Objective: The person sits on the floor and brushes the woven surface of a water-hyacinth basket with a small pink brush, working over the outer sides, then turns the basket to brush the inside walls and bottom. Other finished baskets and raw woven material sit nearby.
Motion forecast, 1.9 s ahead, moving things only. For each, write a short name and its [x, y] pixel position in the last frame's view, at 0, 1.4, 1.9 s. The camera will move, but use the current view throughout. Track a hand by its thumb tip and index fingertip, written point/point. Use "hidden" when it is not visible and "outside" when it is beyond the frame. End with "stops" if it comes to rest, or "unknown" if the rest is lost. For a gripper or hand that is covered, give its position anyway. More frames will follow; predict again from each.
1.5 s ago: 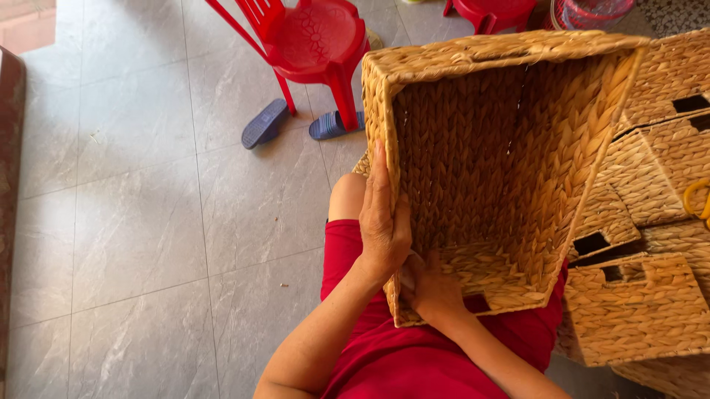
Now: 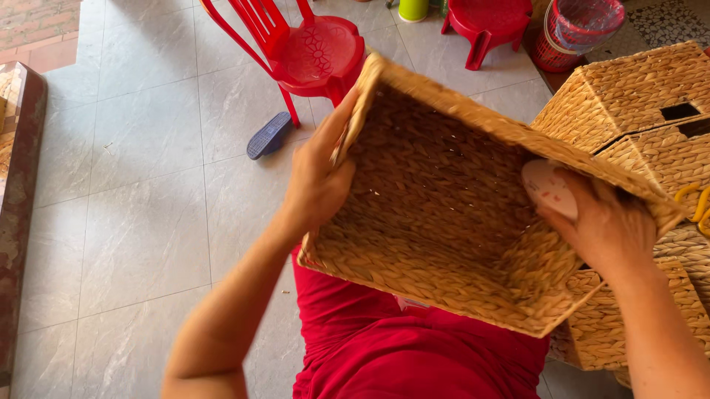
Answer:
rectangular woven water-hyacinth basket: [466, 199] [444, 217] [440, 219]
small pink brush: [550, 190] [377, 186] [499, 196]
left hand: [342, 160]/[354, 87] [320, 205]/[306, 162] [319, 209]/[307, 160]
right hand: [537, 215]/[555, 176] [389, 184]/[379, 171] [479, 216]/[526, 176]

